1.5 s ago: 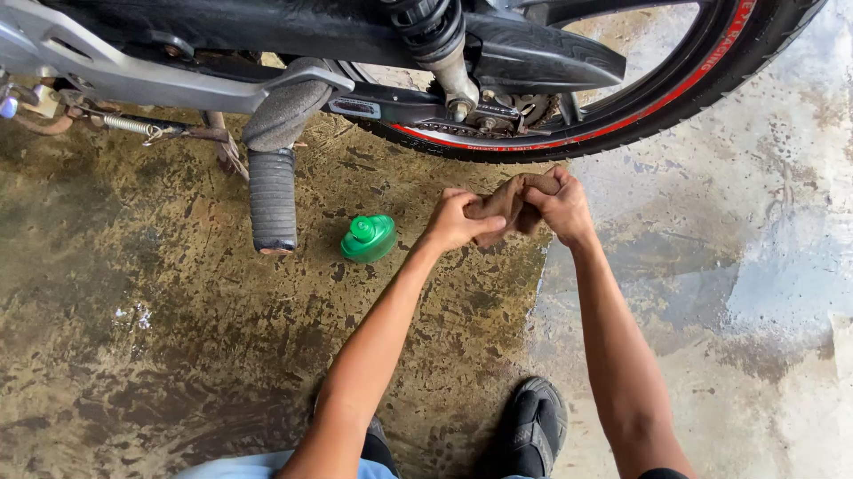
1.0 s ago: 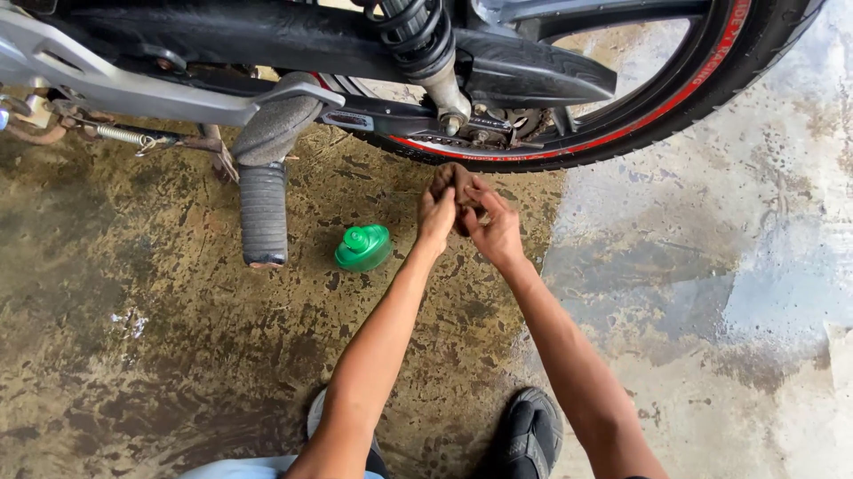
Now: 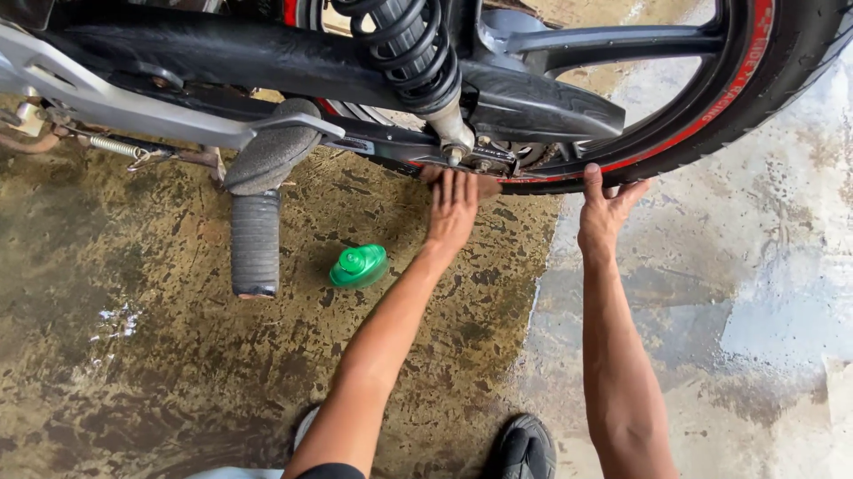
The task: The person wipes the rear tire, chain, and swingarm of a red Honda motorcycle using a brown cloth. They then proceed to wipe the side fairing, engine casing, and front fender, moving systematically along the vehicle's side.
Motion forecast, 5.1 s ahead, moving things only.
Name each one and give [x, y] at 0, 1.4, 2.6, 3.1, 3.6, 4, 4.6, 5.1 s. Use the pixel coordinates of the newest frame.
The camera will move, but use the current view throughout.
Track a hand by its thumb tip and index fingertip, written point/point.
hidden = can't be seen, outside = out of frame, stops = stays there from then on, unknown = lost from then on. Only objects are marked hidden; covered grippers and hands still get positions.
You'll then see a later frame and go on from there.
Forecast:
brown cloth: [461, 181] [421, 148] [411, 155] [441, 161] [463, 169] [437, 161] [465, 163] [471, 168]
motorcycle rear wheel with red rim stripe: [540, 51] [529, 27] [514, 28] [507, 23] [506, 37] [516, 35] [491, 22] [495, 31]
left hand: [465, 201]/[473, 165] [435, 168]/[429, 144] [433, 165]/[428, 144] [451, 188]/[453, 152] [473, 195]/[475, 159] [454, 180]/[450, 152] [471, 192]/[470, 155] [488, 199]/[484, 160]
right hand: [591, 154]/[651, 162] [639, 144]/[727, 140] [577, 155]/[658, 139] [516, 193]/[512, 152] [543, 203]/[550, 152] [538, 200]/[547, 156] [526, 208]/[531, 155] [556, 198]/[556, 151]

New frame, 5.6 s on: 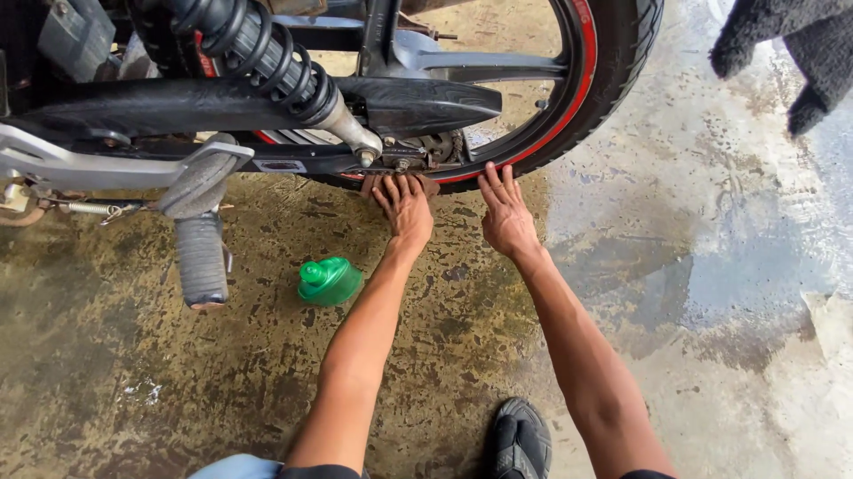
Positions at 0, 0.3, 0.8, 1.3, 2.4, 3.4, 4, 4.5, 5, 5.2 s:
brown cloth: [400, 185] [469, 168] [501, 186] [491, 196] [307, 134] [397, 132] [192, 78] [105, 55] [132, 56] [113, 88]
left hand: [416, 206]/[410, 177] [492, 186]/[478, 172] [496, 174]/[487, 173] [479, 192]/[469, 176] [264, 163]/[367, 172] [250, 179]/[199, 97] [168, 208]/[149, 142] [169, 220]/[137, 158] [134, 215]/[84, 147] [39, 191]/[14, 124]
right hand: [490, 217]/[478, 175] [530, 193]/[533, 164] [486, 204]/[498, 166] [528, 179]/[517, 150] [298, 181]/[297, 117] [382, 166]/[355, 88] [195, 94]/outside [24, 52]/outside [51, 24]/outside [54, 69]/outside

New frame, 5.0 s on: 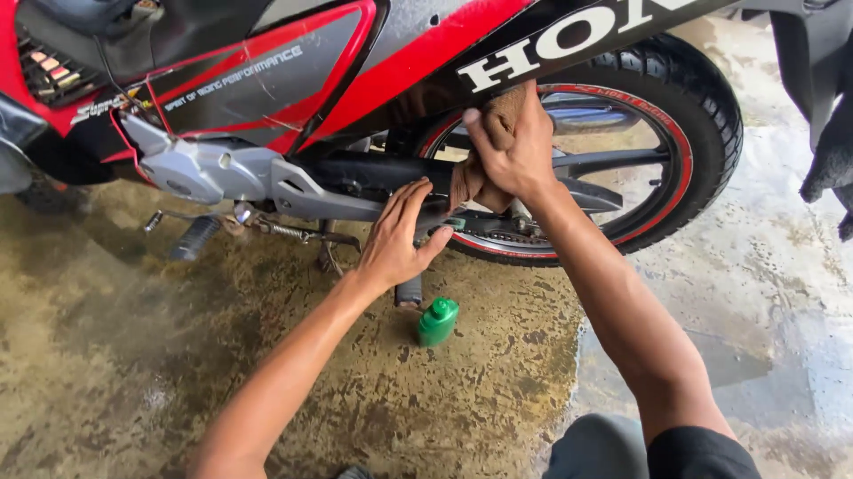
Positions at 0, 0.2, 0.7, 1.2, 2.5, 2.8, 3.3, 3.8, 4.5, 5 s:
brown cloth: [496, 144] [507, 160] [585, 209] [555, 190] [585, 216] [565, 228] [622, 177] [722, 66] [735, 51] [680, 58]
left hand: [451, 227]/[433, 184] [451, 205]/[445, 169] [549, 189]/[553, 161] [522, 134]/[514, 138] [578, 223]/[561, 179] [529, 195]/[525, 198] [623, 209]/[623, 183] [553, 121]/[569, 56] [528, 100]/[547, 12] [527, 97]/[534, 11]
right hand: [462, 123]/[511, 63] [486, 148]/[497, 116] [617, 157]/[618, 196] [610, 198]/[586, 151] [572, 189]/[569, 184] [592, 198]/[589, 195] [599, 191]/[602, 152] [803, 32]/[831, 7] [747, 28]/outside [686, 45]/outside

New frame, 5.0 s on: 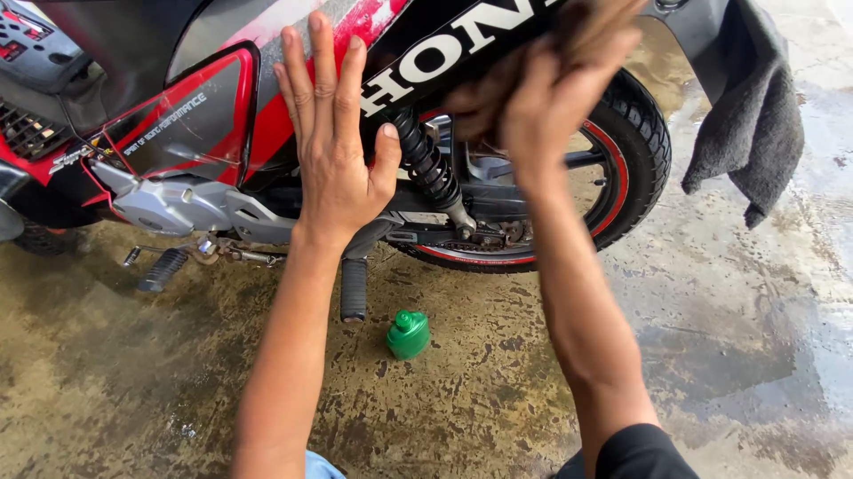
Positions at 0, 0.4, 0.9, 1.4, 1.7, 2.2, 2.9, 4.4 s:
brown cloth: [540, 67] [514, 79] [548, 69] [445, 111] [537, 47] [453, 107] [494, 58] [451, 116]
left hand: [391, 122]/[361, 45] [394, 124]/[352, 48] [385, 131]/[361, 51] [384, 132]/[350, 53] [381, 131]/[351, 52] [382, 131]/[351, 50] [383, 137]/[346, 56] [364, 153]/[347, 61]
right hand: [547, 53]/outside [521, 58]/[589, 24] [556, 59]/[604, 12] [405, 135]/[409, 115] [502, 67]/[577, 25] [411, 125]/[417, 81] [473, 96]/[511, 44] [467, 86]/[488, 73]

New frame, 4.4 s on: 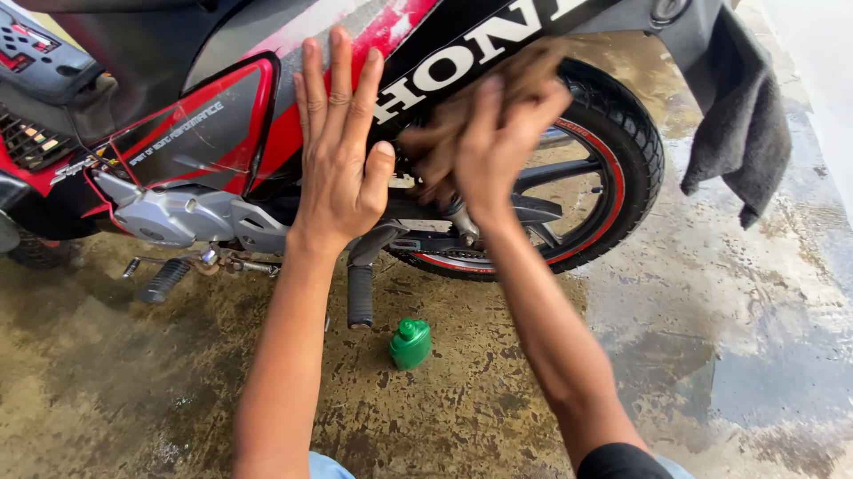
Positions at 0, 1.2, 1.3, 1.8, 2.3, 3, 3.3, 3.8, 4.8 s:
brown cloth: [473, 113] [523, 51] [422, 105] [563, 28] [652, 16] [603, 3] outside [491, 44] [567, 18]
left hand: [388, 148]/[376, 56] [399, 133]/[357, 50] [398, 131]/[357, 51] [392, 132]/[364, 58] [404, 130]/[367, 53] [449, 116]/[391, 11] [441, 122]/[389, 22] [392, 126]/[353, 36] [367, 140]/[333, 57]
right hand: [490, 83]/[511, 71] [510, 58]/[536, 24] [414, 120]/[393, 101] [543, 53]/outside outside [598, 23]/outside outside [489, 90]/[505, 32] [556, 56]/outside

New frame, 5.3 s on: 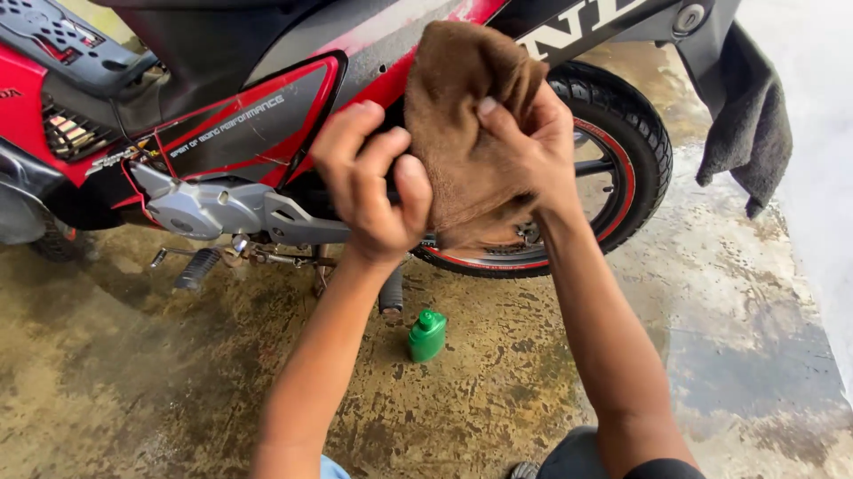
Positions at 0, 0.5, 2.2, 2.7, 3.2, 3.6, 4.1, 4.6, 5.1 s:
brown cloth: [469, 133] [474, 67] [397, 60] [378, 49] [304, 104] [458, 42] [319, 69] [435, 81] [609, 50]
left hand: [411, 154]/[403, 131] [513, 145]/[501, 87] [445, 103]/[415, 45] [442, 93]/[409, 39] [353, 147]/[308, 106] [524, 97]/[490, 15] [391, 98]/[315, 45] [467, 139]/[469, 94] [587, 91]/[654, 57]
right hand: [481, 112]/[485, 84] [535, 75]/[580, 38] unknown

